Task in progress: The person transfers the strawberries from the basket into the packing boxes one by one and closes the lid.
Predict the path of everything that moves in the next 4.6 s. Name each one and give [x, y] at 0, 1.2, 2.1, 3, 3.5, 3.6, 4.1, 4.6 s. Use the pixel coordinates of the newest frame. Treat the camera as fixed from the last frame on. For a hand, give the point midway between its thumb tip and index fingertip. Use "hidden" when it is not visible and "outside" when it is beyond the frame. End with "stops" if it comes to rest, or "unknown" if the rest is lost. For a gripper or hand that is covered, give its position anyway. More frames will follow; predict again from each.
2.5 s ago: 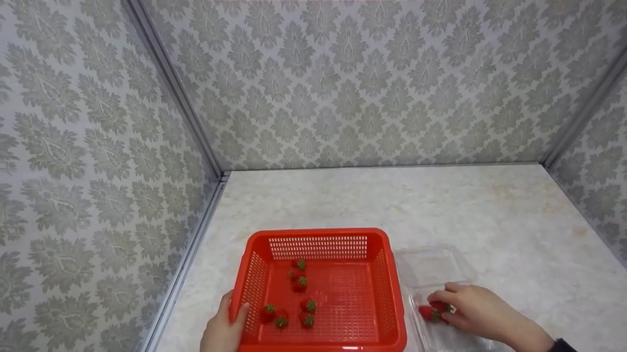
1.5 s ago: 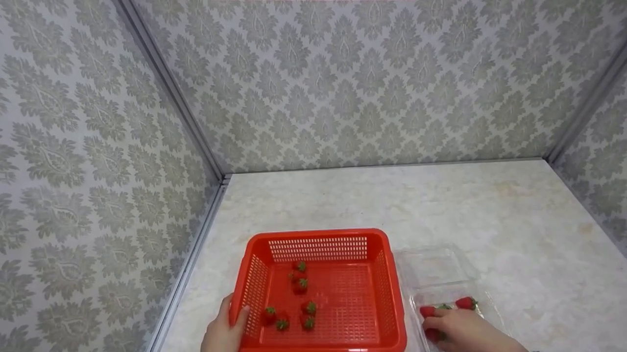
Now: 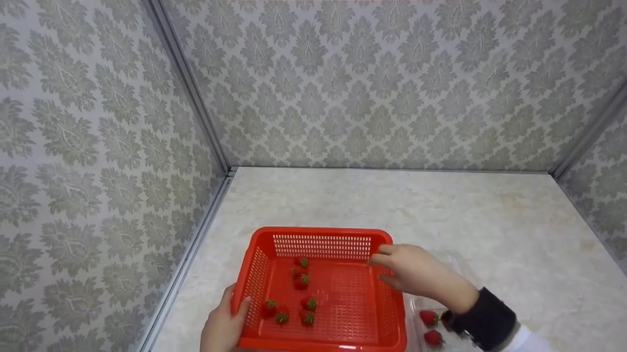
red strawberry: [309, 304] [306, 304] [305, 304] [340, 277] [414, 261] [428, 266] [472, 303] [476, 324]
right hand: [367, 270] [302, 304] [298, 306] [330, 280] [399, 267] [413, 271] [455, 308] [462, 323]

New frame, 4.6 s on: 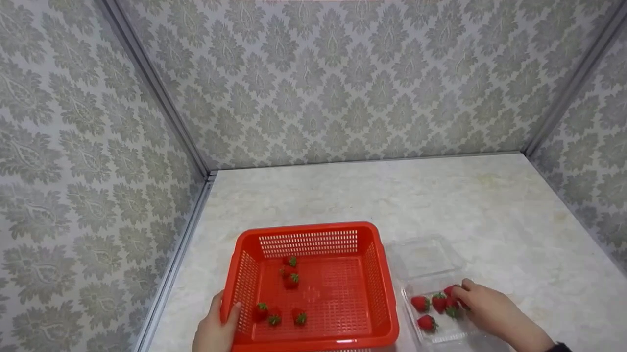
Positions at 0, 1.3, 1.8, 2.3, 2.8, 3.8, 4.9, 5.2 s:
red strawberry: [300, 317] [300, 317] [300, 317] [300, 317] [300, 317] [290, 319] [304, 300] [320, 278]
right hand: [451, 305] [431, 274] [378, 228] [316, 248] [289, 306] [284, 319] [299, 301] [312, 285]

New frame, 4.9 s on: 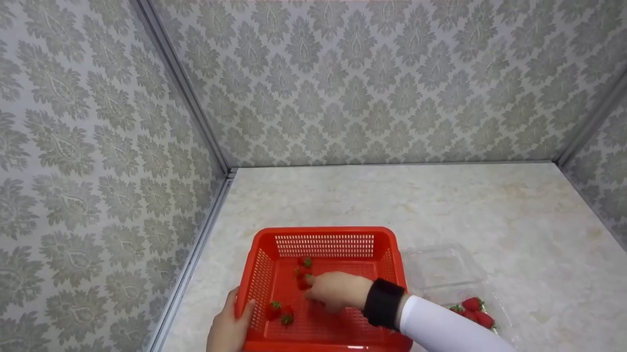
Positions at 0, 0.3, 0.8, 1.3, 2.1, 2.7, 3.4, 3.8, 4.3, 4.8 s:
red strawberry: [317, 301] [334, 281] [383, 254] [439, 259] [457, 303] [455, 331] [457, 335] stops
right hand: [312, 303] [326, 287] [371, 257] [423, 264] [442, 309] [442, 336] [442, 338] [435, 314] [355, 274] [303, 280]

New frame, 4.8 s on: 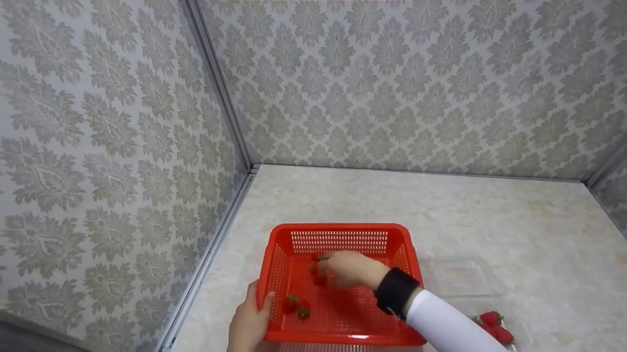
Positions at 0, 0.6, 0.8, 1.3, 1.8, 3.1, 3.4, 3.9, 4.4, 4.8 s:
red strawberry: [319, 278] [312, 276] [312, 277] [315, 273] [347, 260] [496, 330] [498, 341] outside stops
right hand: [320, 276] [307, 275] [305, 273] [307, 271] [337, 264] [480, 329] [484, 341] [486, 341] [476, 319] [440, 276]

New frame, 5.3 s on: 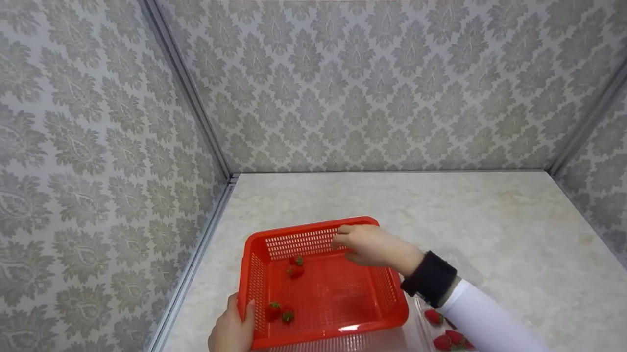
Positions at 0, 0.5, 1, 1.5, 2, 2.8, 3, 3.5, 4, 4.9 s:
red strawberry: [287, 314] [287, 314] [284, 313] [284, 315] [283, 313] [312, 284] [333, 270] [399, 265] [433, 300] [435, 326]
right hand: [334, 249] [296, 285] [281, 312] [278, 315] [276, 315] [306, 287] [324, 274] [386, 269] [421, 304] [424, 331]

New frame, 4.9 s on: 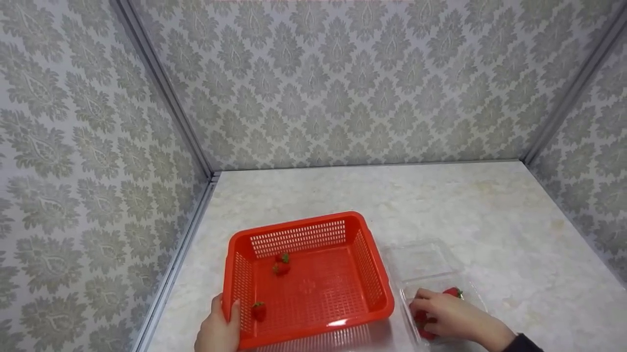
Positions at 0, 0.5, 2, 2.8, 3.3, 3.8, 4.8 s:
red strawberry: [280, 269] [280, 269] [280, 269] [277, 272] [277, 272] [288, 273] [335, 258]
right hand: [410, 321] [412, 322] [295, 259] [269, 272] [271, 274] [281, 274] [325, 262]

